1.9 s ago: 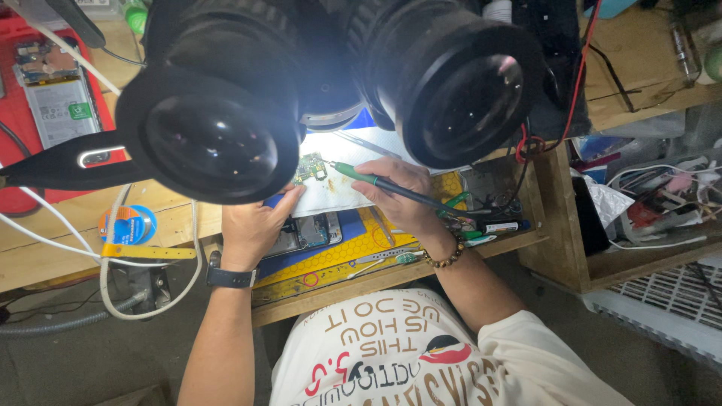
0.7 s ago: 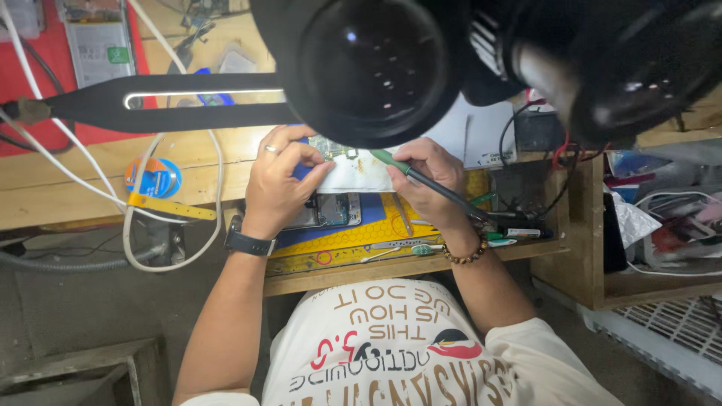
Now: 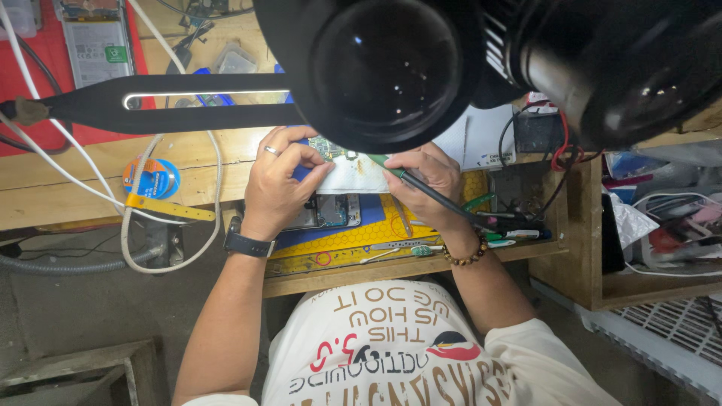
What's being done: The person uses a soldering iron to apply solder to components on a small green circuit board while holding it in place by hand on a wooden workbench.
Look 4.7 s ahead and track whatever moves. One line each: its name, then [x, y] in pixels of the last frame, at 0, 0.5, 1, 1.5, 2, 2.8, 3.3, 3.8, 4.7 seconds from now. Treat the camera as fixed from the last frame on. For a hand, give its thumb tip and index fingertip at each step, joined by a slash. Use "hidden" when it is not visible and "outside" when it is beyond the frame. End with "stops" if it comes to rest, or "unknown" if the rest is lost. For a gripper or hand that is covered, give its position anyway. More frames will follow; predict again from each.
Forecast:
green-handled soldering iron: [420, 186] [422, 183] [426, 183] [429, 181] stops
small green circuit board: [333, 150] [331, 148] [343, 149] [355, 149] [354, 148] stops
left hand: [330, 167]/[315, 167] [330, 165]/[316, 165] [335, 164]/[327, 149] [342, 166]/[332, 152] [342, 168]/[333, 157] [345, 166]/[334, 160] stops
right hand: [386, 173]/[390, 163] [386, 171]/[391, 161] [394, 170]/[400, 161] [399, 171]/[403, 163] [399, 172]/[404, 162] stops

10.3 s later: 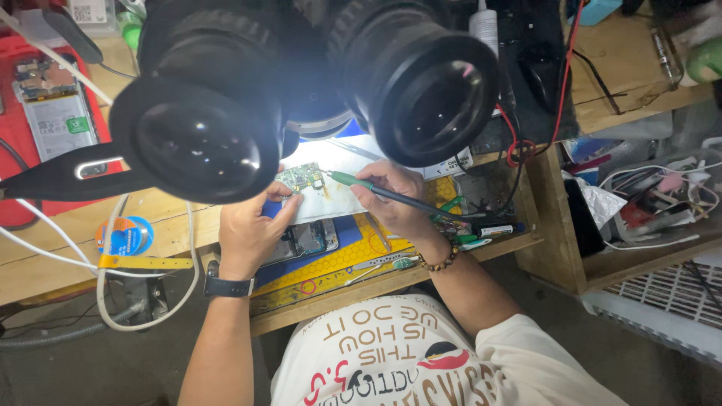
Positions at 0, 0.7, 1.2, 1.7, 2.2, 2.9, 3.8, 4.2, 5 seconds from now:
green-handled soldering iron: [384, 193] [383, 190] [383, 191] [359, 192] [355, 190] [352, 193] [352, 194] [359, 199] [350, 222]
small green circuit board: [300, 177] [300, 175] [300, 174] [274, 179] [271, 178] [271, 178] [272, 180] [254, 193] [270, 186]
left hand: [300, 197]/[287, 192] [300, 196]/[285, 177] [299, 196]/[285, 182] [275, 198]/[263, 188] [273, 196]/[259, 182] [273, 197]/[259, 182] [273, 199]/[260, 185] [246, 209]/[245, 189] [270, 192]/[257, 168]
right hand: [354, 187]/[359, 178] [354, 185]/[358, 174] [353, 186]/[358, 175] [334, 186]/[340, 178] [331, 186]/[333, 181] [328, 188]/[329, 182] [328, 191]/[329, 185] [335, 194]/[334, 184] [326, 219]/[328, 211]

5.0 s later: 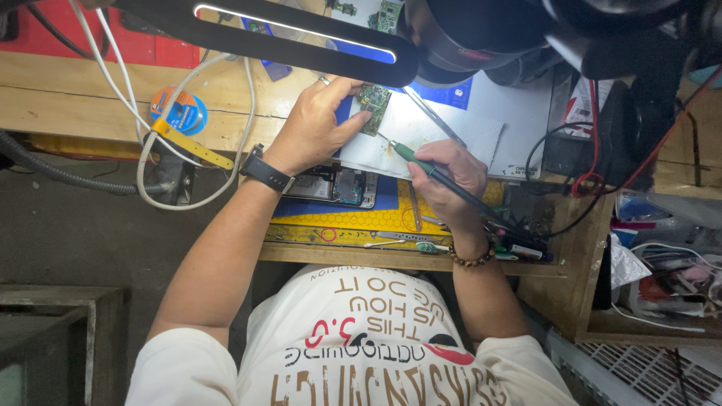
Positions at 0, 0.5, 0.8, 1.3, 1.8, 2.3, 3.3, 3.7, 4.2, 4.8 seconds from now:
green-handled soldering iron: [437, 175] [429, 169] [429, 169] [428, 167] [429, 165] stops
left hand: [367, 115]/[368, 84] [362, 111]/[364, 81] [362, 111]/[366, 80] [361, 111]/[365, 81] [361, 110]/[364, 81] [362, 109]/[364, 79] [363, 107]/[365, 74] [365, 106]/[366, 73] [365, 104]/[367, 73] [360, 96]/[366, 74]
right hand: [411, 164]/[420, 155] [402, 158]/[410, 150] [403, 158]/[410, 150] [402, 158]/[409, 148] [403, 155]/[410, 147] stops

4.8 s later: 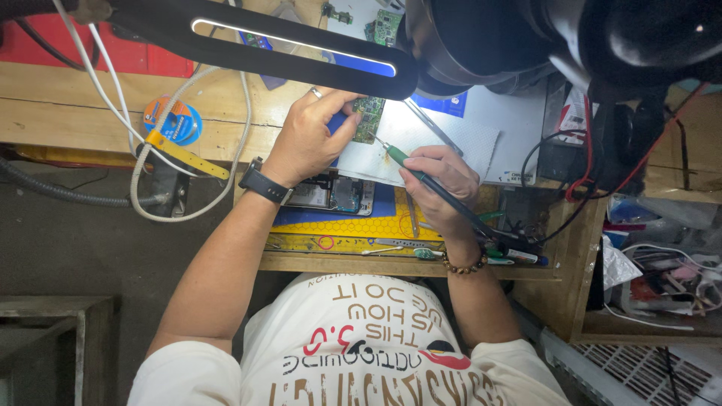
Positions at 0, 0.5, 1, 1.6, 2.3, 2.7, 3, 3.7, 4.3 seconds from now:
green-handled soldering iron: [429, 182] [433, 179] [434, 178] [450, 181] [449, 180] [448, 180] [449, 183] [451, 182] [445, 179]
small green circuit board: [365, 118] [367, 119] [368, 119] [380, 123] [377, 124] [377, 124] [376, 128] [375, 127] [370, 125]
left hand: [358, 118]/[363, 96] [358, 117]/[366, 96] [358, 117]/[364, 96] [369, 118]/[374, 102] [365, 107]/[375, 97] [368, 111]/[371, 101] [370, 115]/[372, 104] [371, 114]/[363, 115] [359, 115]/[369, 93]
right hand: [401, 172]/[409, 163] [406, 168]/[414, 158] [405, 167]/[412, 158] [421, 169]/[434, 156] [421, 169]/[435, 160] [425, 166]/[435, 158] [425, 169]/[434, 162] [428, 169]/[436, 162] [420, 167]/[432, 158]

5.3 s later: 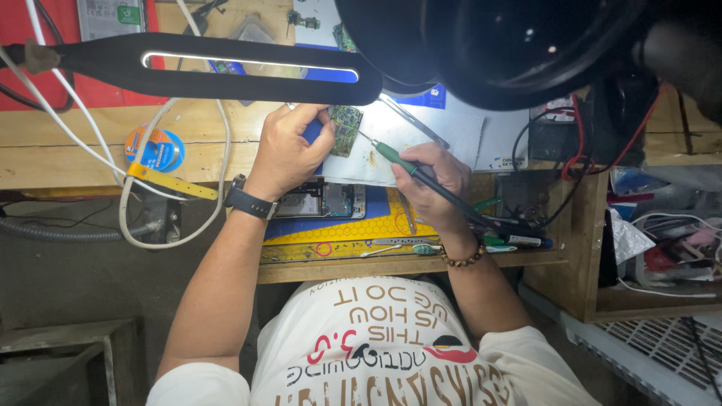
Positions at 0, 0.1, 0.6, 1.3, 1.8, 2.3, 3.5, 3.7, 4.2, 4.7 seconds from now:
small green circuit board: [344, 131] [345, 131] [344, 131] [344, 131] [345, 133] [344, 132] [346, 133] [348, 134] [354, 142] [353, 144]
left hand: [330, 123]/[336, 104] [331, 124]/[335, 104] [333, 124]/[336, 106] [331, 125]/[335, 105] [332, 127]/[338, 108] [333, 126]/[339, 107] [333, 125]/[343, 104] [336, 127]/[347, 107] [342, 130]/[343, 123] [342, 131]/[346, 119]

